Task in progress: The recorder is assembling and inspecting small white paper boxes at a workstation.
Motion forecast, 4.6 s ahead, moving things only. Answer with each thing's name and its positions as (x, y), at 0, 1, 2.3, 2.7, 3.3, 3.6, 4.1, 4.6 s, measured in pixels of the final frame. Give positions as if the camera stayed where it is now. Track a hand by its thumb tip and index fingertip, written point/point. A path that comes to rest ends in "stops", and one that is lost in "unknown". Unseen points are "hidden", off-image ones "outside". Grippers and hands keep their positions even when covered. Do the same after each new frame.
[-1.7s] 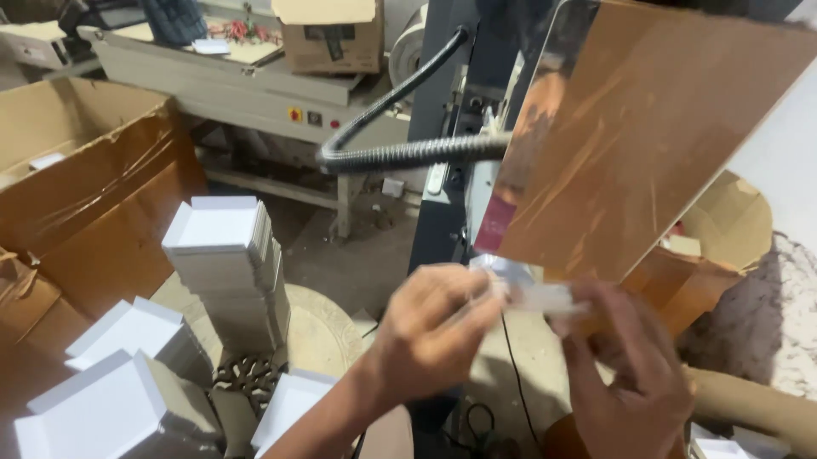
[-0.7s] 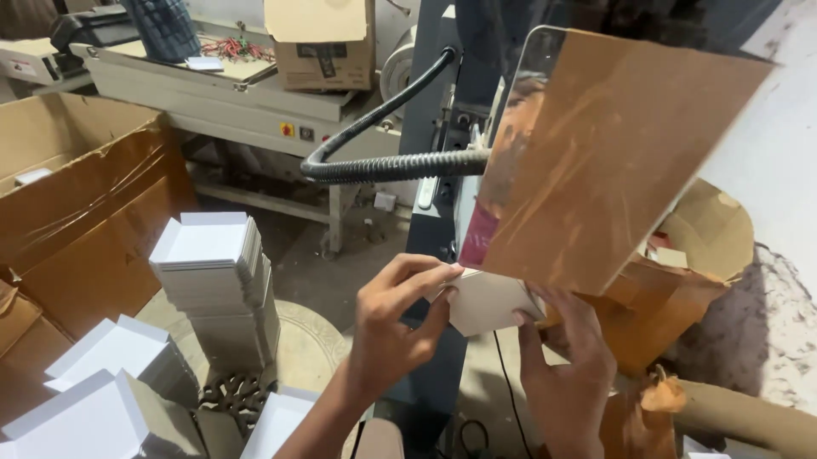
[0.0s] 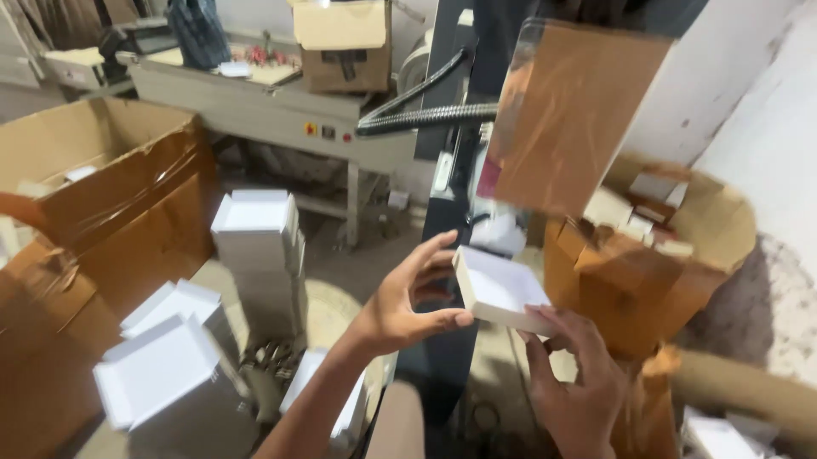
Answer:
small white paper box: (503, 291) outside hidden hidden hidden hidden hidden hidden
small white paper box: (322, 389) (322, 389) (333, 387) (342, 393) (492, 261) (489, 268) (501, 243) (491, 268)
left hand: (466, 321)/(452, 236) outside/(435, 406) (387, 398)/(368, 397) (359, 397)/(354, 398) (462, 246)/(464, 223) (464, 253)/(471, 229) (476, 266)/(483, 252) (458, 259)/(468, 232)
right hand: (528, 336)/(551, 306) outside/(573, 451) unknown

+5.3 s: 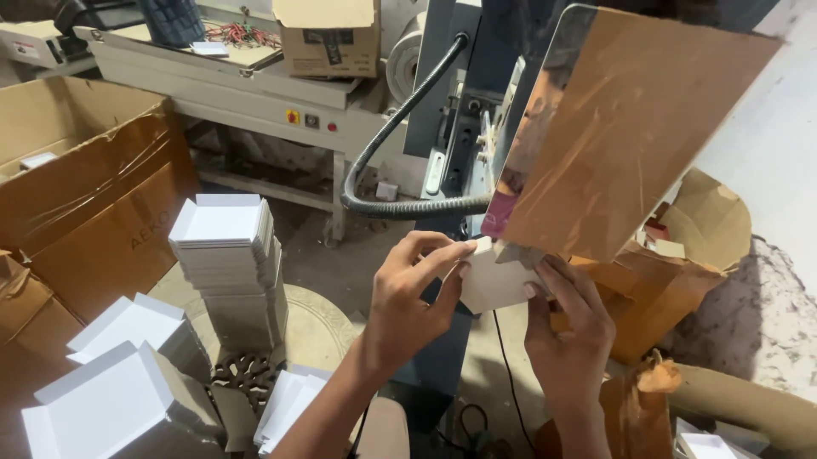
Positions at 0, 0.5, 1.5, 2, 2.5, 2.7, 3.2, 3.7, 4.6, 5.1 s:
small white paper box: (498, 277) (503, 269) (500, 373) (515, 438) outside outside outside outside outside hidden
small white paper box: (294, 408) (294, 408) (294, 408) (294, 408) (294, 408) (294, 408) (294, 408) (294, 408) (294, 408) (314, 414)
left hand: (461, 271)/(472, 243) (462, 270)/(475, 246) (453, 450)/(450, 287) outside/(463, 344) outside/(443, 404) outside/(437, 422) outside/(457, 435) outside/(450, 449) outside/(439, 427) (374, 410)/(359, 381)
right hand: (536, 287)/(540, 262) (541, 290)/(561, 256) (520, 437)/(524, 429) outside/(603, 389) outside/(560, 451) outside outside outside outside unknown

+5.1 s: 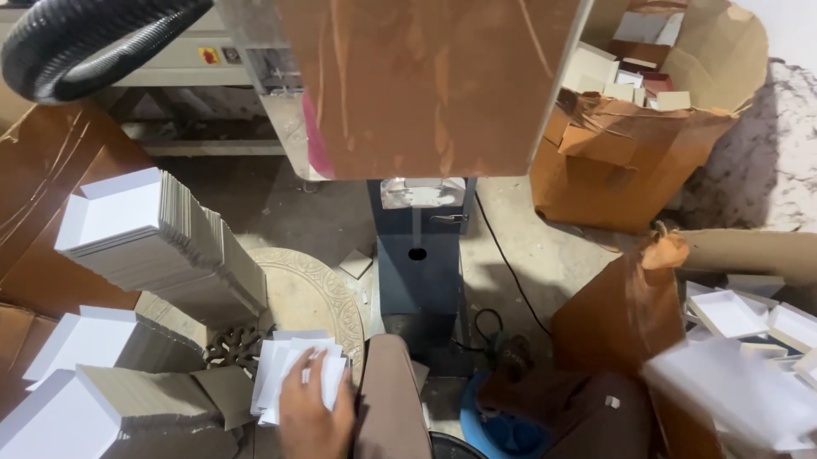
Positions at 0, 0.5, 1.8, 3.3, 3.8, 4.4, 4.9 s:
small white paper box: (306, 380) (317, 379) (435, 323) (441, 238) (434, 214) (439, 212) (433, 214)
left hand: (348, 375)/(326, 351) (349, 394)/(326, 383) (407, 332)/(389, 309) (374, 226)/(367, 205) (364, 195)/(360, 169) (383, 243)/(407, 216) (363, 215)/(360, 183)

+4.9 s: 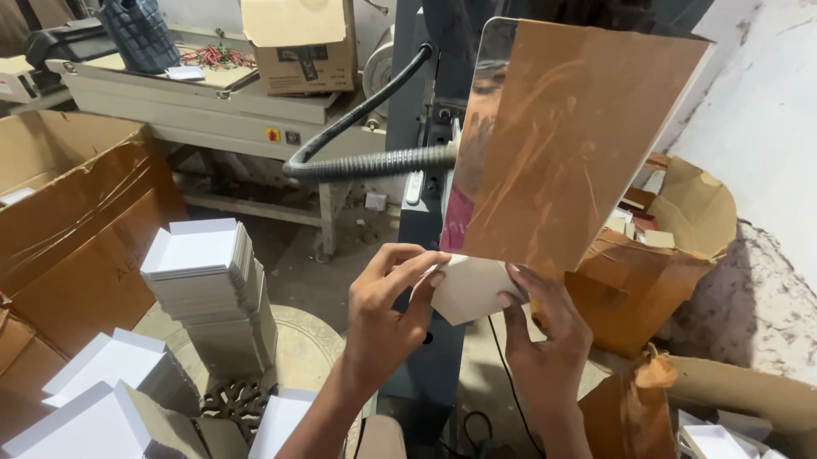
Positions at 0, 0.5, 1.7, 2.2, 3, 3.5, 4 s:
small white paper box: (472, 288) (483, 273) (489, 403) outside hidden hidden hidden
small white paper box: (281, 423) (281, 423) (281, 423) (281, 423) (304, 429) (302, 432) (399, 455)
left hand: (436, 276)/(444, 252) (446, 292)/(459, 267) (427, 443)/(421, 311) outside/(420, 351) outside (331, 457)/outside outside
right hand: (502, 296)/(513, 271) (508, 304)/(530, 267) (508, 455)/(527, 417) outside/(587, 388) unknown

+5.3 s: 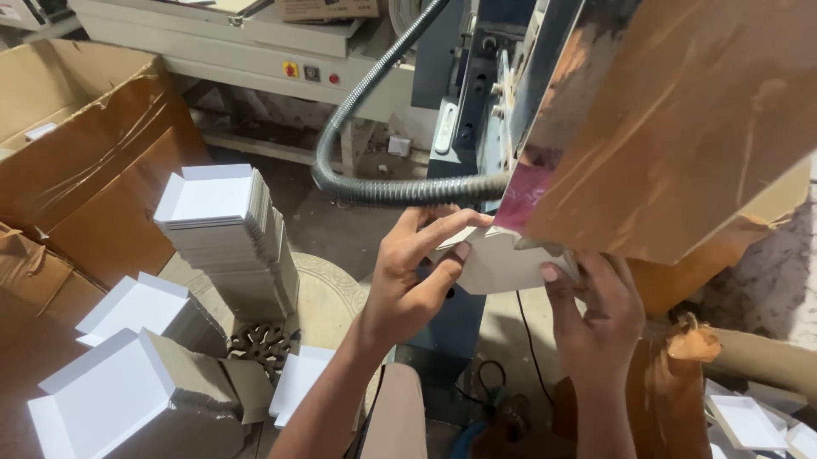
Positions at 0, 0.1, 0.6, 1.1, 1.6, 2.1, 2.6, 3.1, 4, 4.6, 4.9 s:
small white paper box: (504, 261) (509, 260) (515, 264) (520, 268) (510, 270) (523, 287) (510, 273) (518, 310) outside outside outside
left hand: (457, 254)/(483, 219) (461, 258)/(483, 226) (473, 245)/(486, 219) (478, 284)/(511, 270) (458, 261)/(483, 232) (515, 323)/(514, 282) (469, 259)/(484, 231) (476, 336)/(448, 234) outside/(449, 449) outside outside
right hand: (546, 267)/(565, 238) (548, 269)/(567, 242) (543, 273)/(558, 239) (550, 286)/(566, 250) (551, 278)/(565, 247) (552, 306)/(573, 266) (542, 278)/(562, 246) (547, 335)/(568, 301) outside outside outside

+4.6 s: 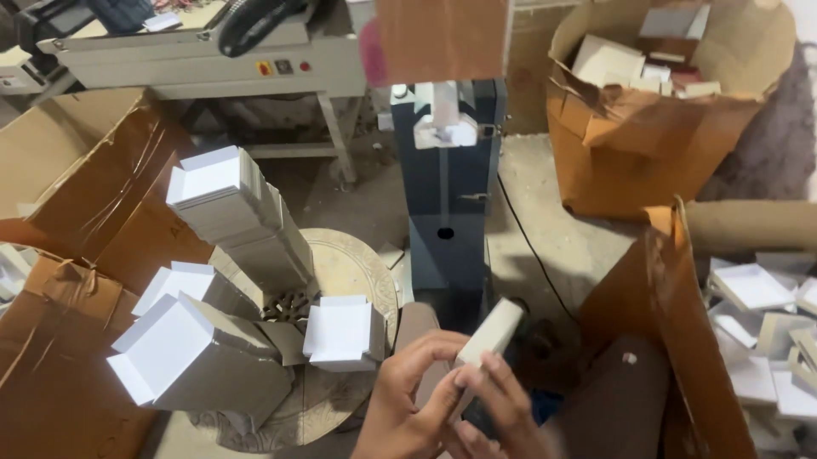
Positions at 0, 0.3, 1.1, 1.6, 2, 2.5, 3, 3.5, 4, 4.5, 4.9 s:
small white paper box: (485, 351) (472, 390) (471, 383) (475, 378) (476, 376) (474, 374) (472, 364) (514, 402) (506, 399) (500, 318) (453, 189)
left hand: (468, 376)/(472, 360) (412, 401)/(420, 401) (448, 414)/(445, 385) (445, 402)/(445, 379) (446, 399)/(446, 379) (448, 400)/(458, 381) (474, 418)/(459, 407) (380, 389)/(378, 347) (415, 408)/(416, 400) (443, 361)/(427, 306) (402, 217)/(395, 177)
right hand: (457, 426)/(460, 410) (499, 400)/(554, 332) (526, 416)/(517, 386) (509, 419)/(488, 380) (502, 435)/(488, 384) (512, 445)/(491, 383) (506, 436)/(492, 384) (557, 417)/(551, 377) (568, 390)/(559, 354) (555, 339)/(558, 314) (505, 197)/(517, 172)

